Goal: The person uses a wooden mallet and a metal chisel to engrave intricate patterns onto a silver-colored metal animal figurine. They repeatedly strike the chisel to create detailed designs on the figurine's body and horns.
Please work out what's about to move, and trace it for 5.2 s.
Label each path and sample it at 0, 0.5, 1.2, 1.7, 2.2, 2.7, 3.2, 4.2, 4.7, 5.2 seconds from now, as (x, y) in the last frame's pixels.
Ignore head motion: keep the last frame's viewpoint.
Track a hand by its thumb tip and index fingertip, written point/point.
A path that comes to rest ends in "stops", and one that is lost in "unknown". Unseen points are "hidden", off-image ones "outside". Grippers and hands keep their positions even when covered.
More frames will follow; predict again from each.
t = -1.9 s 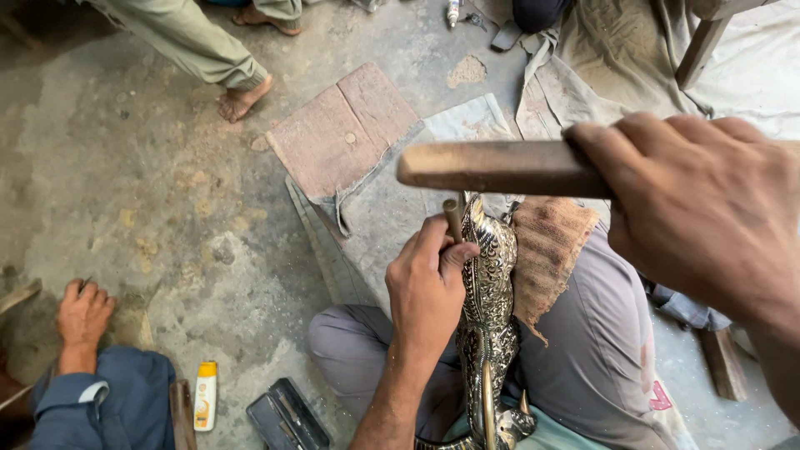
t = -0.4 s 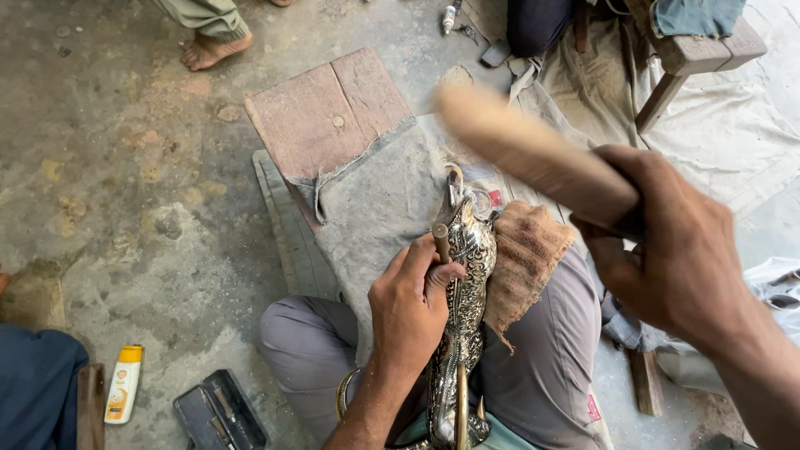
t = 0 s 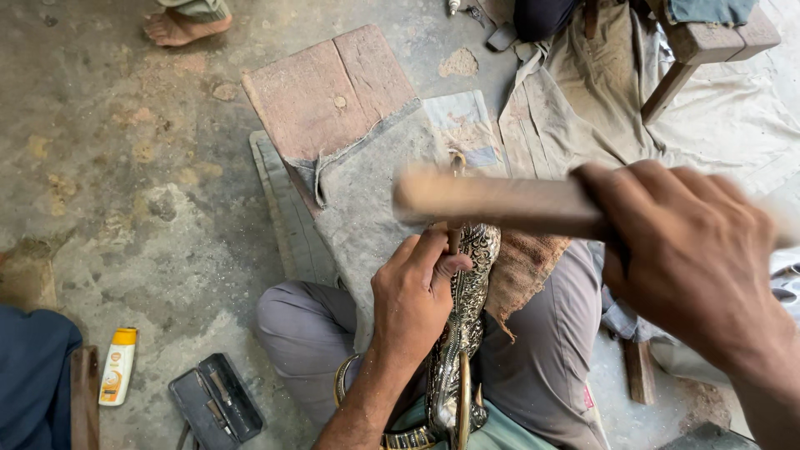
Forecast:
wooden mallet stick: (581, 209) (577, 174) (573, 213) (566, 212) (633, 214) (592, 250) (594, 223) (545, 216) (548, 224) (545, 217)
small metal chisel: (454, 241) (453, 251) hidden hidden (397, 267) (410, 266) (425, 260) hidden hidden hidden
left hand: (470, 254)/(455, 230) (469, 263)/(456, 237) (470, 267)/(456, 244) (459, 270)/(455, 245) (422, 272)/(409, 268) (431, 273)/(415, 254) (448, 268)/(429, 251) (445, 265)/(444, 239) (449, 264)/(449, 259) (446, 267)/(442, 260)
right hand: (615, 216)/(609, 159) (596, 221)/(597, 166) (600, 226)/(589, 169) (594, 222)/(584, 173) (588, 263)/(610, 238) (558, 280)/(570, 271) (561, 276)/(583, 244) (586, 222)/(567, 178) (580, 226)/(560, 182) (577, 214)/(552, 178)

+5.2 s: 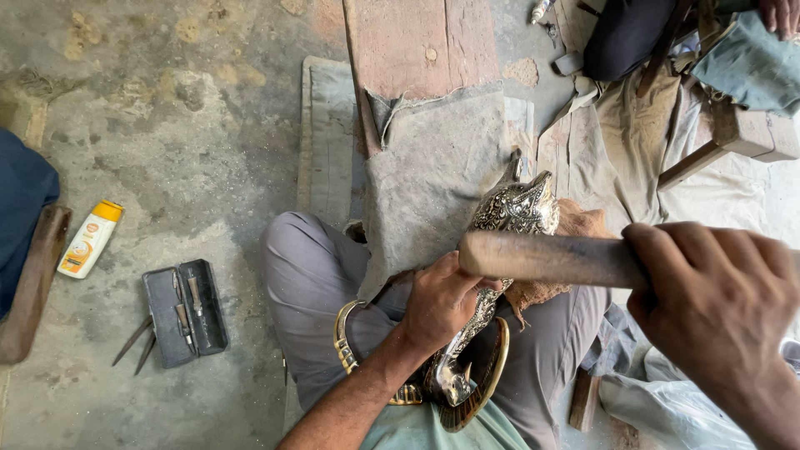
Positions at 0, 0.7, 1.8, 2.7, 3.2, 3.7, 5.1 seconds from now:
wooden mallet stick: (612, 264) (631, 248) (616, 297) (604, 262) (608, 262) (597, 261) (727, 224)
small metal chisel: hidden (489, 271) (428, 268) (477, 288) (474, 279) (472, 270) (509, 195)
left hand: (493, 276)/(498, 268) (487, 275)/(491, 259) (445, 275)/(434, 270) (494, 293)/(483, 277) (475, 295)/(469, 287) (489, 282)/(480, 258) (535, 215)/(513, 192)
right hand: (642, 272)/(638, 232) (622, 269)/(643, 230) (571, 311)/(580, 302) (606, 282)/(641, 242) (586, 249)/(573, 219) (621, 304)/(646, 239) (739, 277)/(783, 195)

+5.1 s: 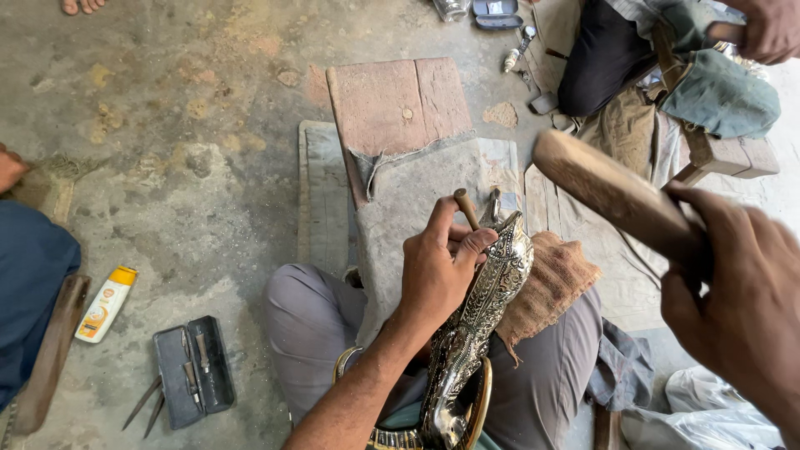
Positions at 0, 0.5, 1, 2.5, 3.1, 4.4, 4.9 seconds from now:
wooden mallet stick: (656, 219) (607, 166) (629, 173) (625, 185) (619, 179) (612, 186) (614, 194)
small metal chisel: (470, 215) (478, 210) (479, 212) (476, 220) (473, 224) (469, 230) (467, 232)
left hand: (493, 229)/(474, 212) (496, 230)/(482, 211) (499, 233)/(481, 213) (494, 237)/(478, 222) (493, 242)/(477, 227) (491, 247)/(474, 232) (488, 251)/(471, 239)
right hand: (678, 265)/(692, 189) (647, 191)/(615, 133) (649, 186)/(615, 129) (644, 190)/(628, 140) (639, 196)/(616, 144) (632, 214)/(598, 149) (617, 201)/(595, 152)

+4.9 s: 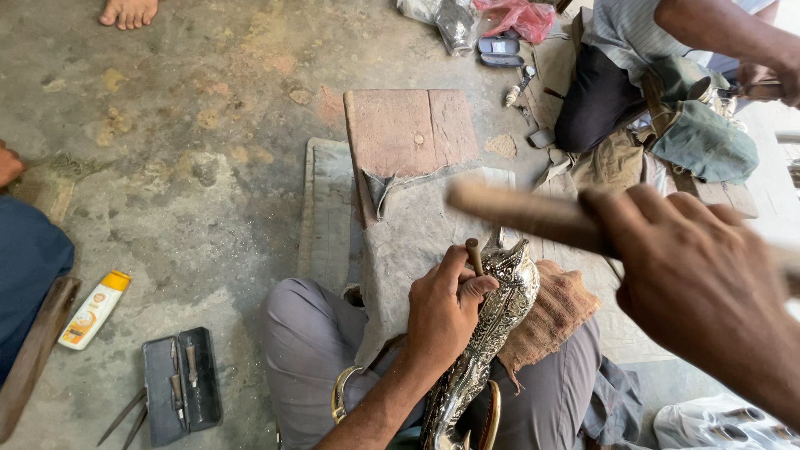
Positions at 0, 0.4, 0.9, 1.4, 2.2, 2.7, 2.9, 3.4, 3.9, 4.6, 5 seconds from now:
wooden mallet stick: (619, 233) (601, 225) (606, 229) (609, 238) (590, 239) (592, 256) (617, 253) (594, 271) (583, 233) (592, 228) (588, 217)
small metal chisel: (476, 260) (473, 261) (475, 264) (474, 267) (477, 275) (479, 280) (480, 282) (451, 258) (464, 268) (469, 270) (484, 263)
left hand: (497, 280)/(480, 267) (493, 277)/(477, 267) (493, 282)/(476, 268) (492, 282)/(477, 274) (497, 295)/(481, 287) (498, 294)/(484, 282) (498, 295)/(485, 291) (471, 276)/(461, 261) (484, 285)/(470, 278) (490, 283)/(475, 276) (504, 282)/(489, 276)
right hand: (621, 239)/(601, 192) (622, 246)/(589, 187) (611, 239)/(586, 187) (614, 239)/(582, 192) (628, 262)/(595, 191) (614, 256)/(578, 206) (643, 267)/(601, 227) (651, 292)/(618, 225) (618, 256)/(602, 195) (620, 233)/(585, 196) (637, 234)/(609, 178)

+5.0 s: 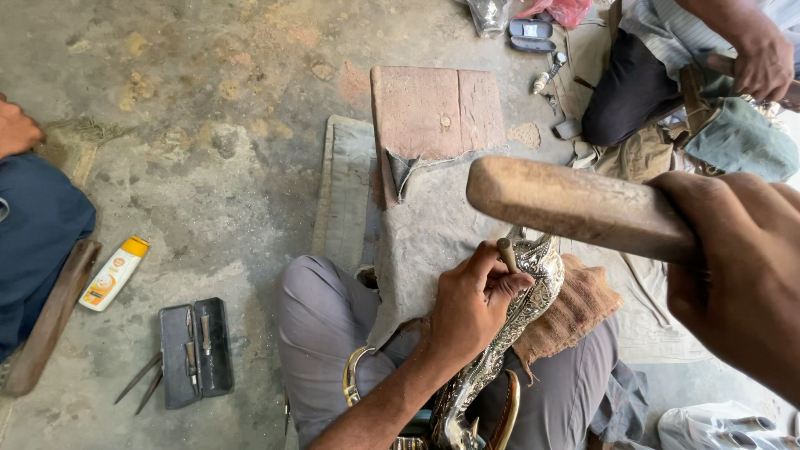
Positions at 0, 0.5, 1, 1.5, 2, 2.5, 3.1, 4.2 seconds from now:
wooden mallet stick: (631, 219) (654, 222) (654, 245) (609, 239) (601, 236) (590, 228) (594, 240) (583, 245)
small metal chisel: (509, 259) (515, 261) (476, 260) (480, 266) (479, 270) (482, 270) (481, 274) (474, 283)
left hand: (529, 281)/(512, 272) (534, 282)/(520, 267) (499, 277)/(483, 268) (502, 282)/(485, 274) (499, 284)/(486, 277) (500, 285)/(489, 276) (500, 289)/(487, 282) (491, 286)/(483, 278)
right hand: (684, 240)/(661, 178) (693, 238)/(667, 181) (708, 277)/(691, 205) (647, 263)/(634, 188) (633, 249)/(601, 198) (619, 238)/(596, 195) (627, 255)/(600, 213) (607, 265)/(588, 206)

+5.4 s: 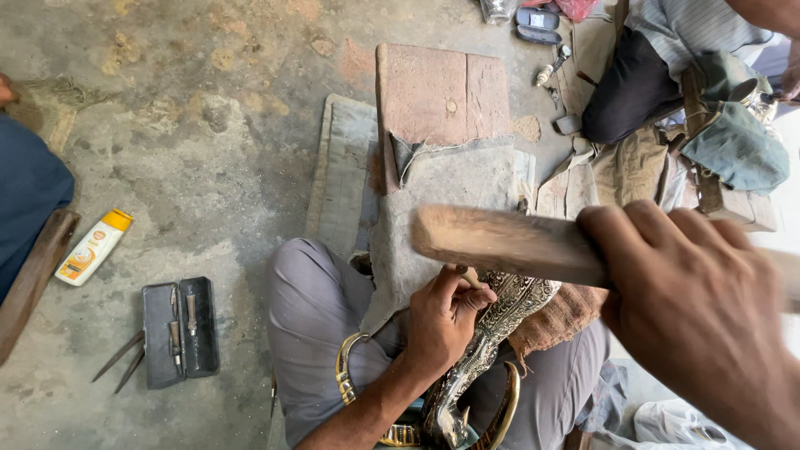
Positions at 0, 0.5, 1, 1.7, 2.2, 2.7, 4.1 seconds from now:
wooden mallet stick: (594, 254) (614, 267) (612, 265) (611, 270) (610, 273) (603, 272) (609, 278)
right hand: (599, 264)/(589, 219) (621, 287)/(605, 233) (619, 282)/(599, 236) (620, 276)/(596, 243) (623, 287)/(601, 253) (617, 279)/(599, 246) (620, 279)/(600, 251)

